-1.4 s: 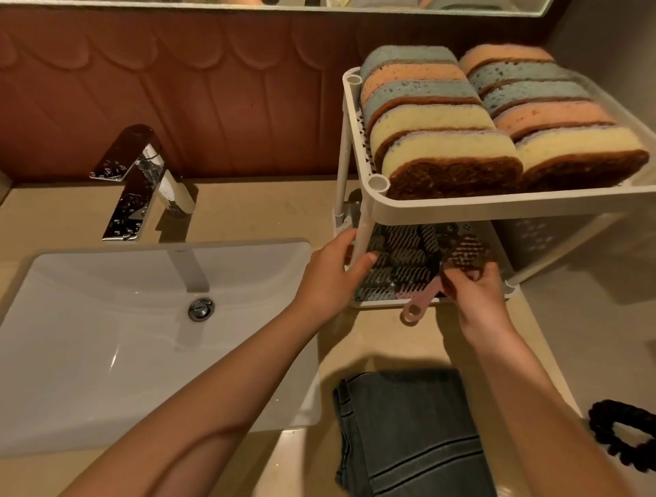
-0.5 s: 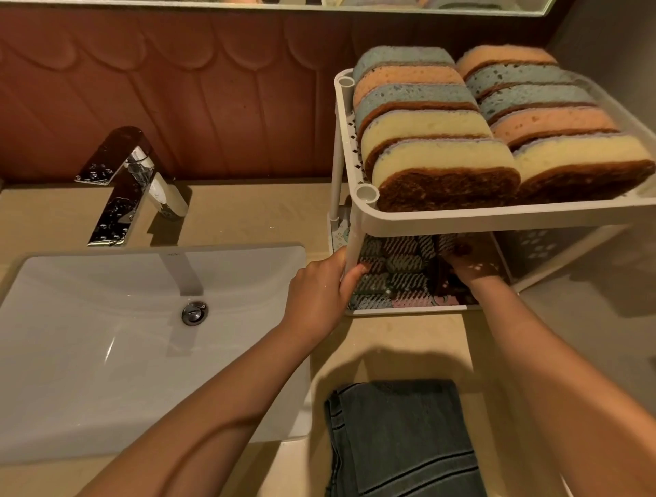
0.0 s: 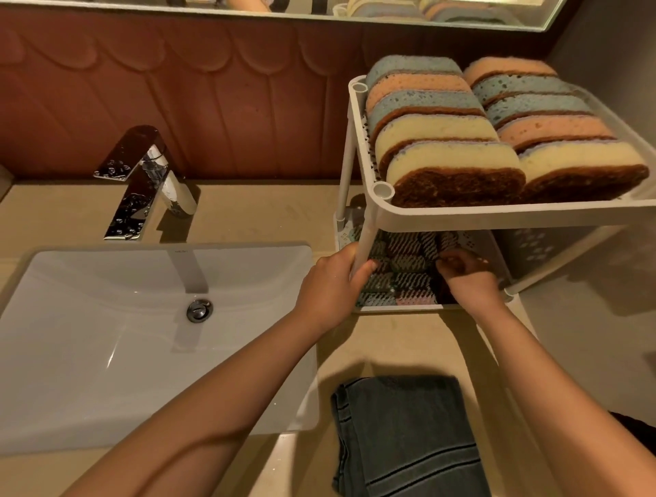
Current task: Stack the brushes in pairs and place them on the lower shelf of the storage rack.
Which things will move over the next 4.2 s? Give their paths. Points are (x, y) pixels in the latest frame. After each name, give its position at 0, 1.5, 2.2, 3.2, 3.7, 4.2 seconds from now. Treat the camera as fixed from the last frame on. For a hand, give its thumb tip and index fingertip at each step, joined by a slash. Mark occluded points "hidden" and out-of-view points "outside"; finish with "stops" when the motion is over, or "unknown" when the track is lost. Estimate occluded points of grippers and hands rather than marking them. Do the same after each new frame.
pink-handled brush: (451, 279) hidden hidden hidden (464, 296) (464, 296)
blue brush with black bristles: hidden outside outside (35, 328) (243, 338) (397, 307)
left hand: (374, 256)/(369, 257) outside outside (4, 375)/(12, 352) (203, 372)/(202, 356) (346, 329)/(355, 312)
right hand: (438, 262)/(436, 256) (27, 350)/(15, 357) outside (81, 324)/(120, 299) (235, 335)/(298, 310) (380, 307)/(414, 291)

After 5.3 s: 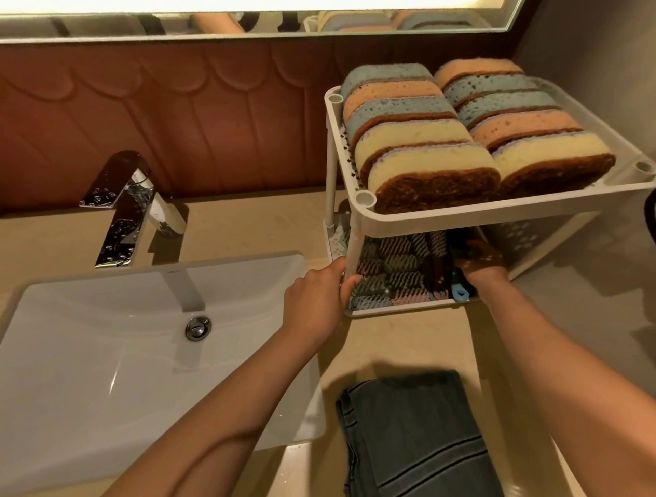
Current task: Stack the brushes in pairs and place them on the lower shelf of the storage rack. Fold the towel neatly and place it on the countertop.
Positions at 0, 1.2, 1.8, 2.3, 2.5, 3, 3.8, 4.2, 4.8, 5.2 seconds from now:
blue-gray striped towel: (415, 441) (415, 441) (407, 455) (383, 407) (376, 393) (359, 458) outside outside outside outside
left hand: (358, 269)/(350, 257) (353, 281)/(333, 269) (405, 449)/(390, 398) (371, 388)/(368, 342) (363, 374)/(362, 326) (341, 445)/(340, 394) outside/(26, 478) outside outside outside
right hand: (454, 256)/(461, 244) (448, 316)/(441, 302) (413, 424)/(421, 386) (379, 379)/(396, 344) (371, 367)/(387, 332) (358, 429)/(376, 390) outside/(73, 481) outside/(108, 492) outside outside

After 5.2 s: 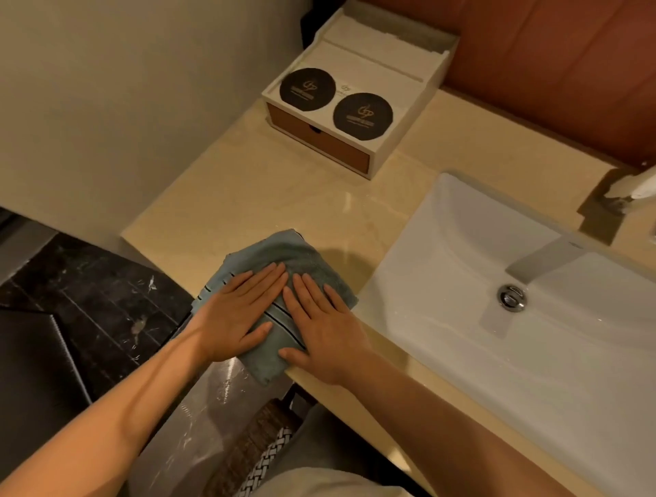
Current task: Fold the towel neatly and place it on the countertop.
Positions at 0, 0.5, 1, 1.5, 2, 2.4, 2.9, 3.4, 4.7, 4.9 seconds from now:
blue-gray striped towel: (275, 302) (208, 237) (197, 207) (238, 171) (266, 188) (308, 233) (336, 267) (356, 260) (471, 145) (487, 153)
left hand: (277, 316)/(285, 270) (214, 246)/(216, 206) (200, 203)/(190, 169) (241, 151)/(244, 133) (279, 175)/(274, 175) (328, 222)/(316, 213) (367, 256)/(353, 222) (374, 257)/(373, 221) (485, 130)/(489, 100) (504, 139)/(507, 107)
right hand: (277, 342)/(284, 278) (215, 256)/(219, 211) (205, 219)/(206, 184) (249, 177)/(252, 145) (278, 197)/(280, 162) (323, 244)/(325, 203) (369, 270)/(382, 229) (409, 252)/(426, 224) (506, 141)/(516, 122) (526, 155)/(540, 132)

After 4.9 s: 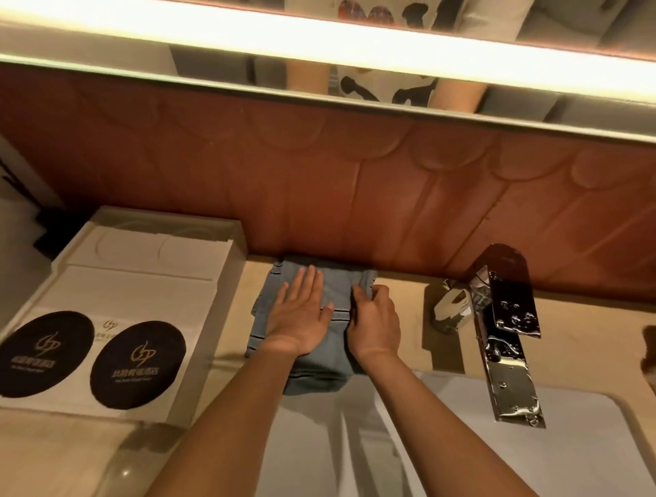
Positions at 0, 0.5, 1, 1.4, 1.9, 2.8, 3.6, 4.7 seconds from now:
blue-gray striped towel: (318, 323) (362, 342) (449, 394) (532, 389) (529, 348) (585, 390) (614, 428) outside
left hand: (329, 298)/(317, 264) (380, 328)/(373, 288) (477, 406)/(449, 345) (574, 403)/(525, 345) (547, 331)/(522, 295) (602, 379)/(586, 339) (596, 416)/(553, 391) outside
right hand: (355, 308)/(356, 279) (410, 351)/(417, 312) (500, 407)/(492, 371) (582, 392)/(569, 348) (576, 335)/(559, 301) outside/(640, 361) outside outside

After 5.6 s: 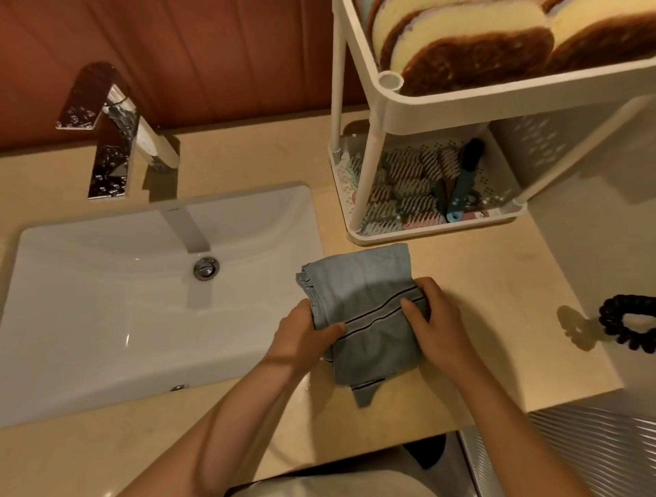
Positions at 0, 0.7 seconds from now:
blue-gray striped towel: (364, 316) (421, 362)
left hand: (341, 320)/(331, 307) (384, 367)/(360, 379)
right hand: (401, 300)/(402, 291) (473, 338)/(487, 334)

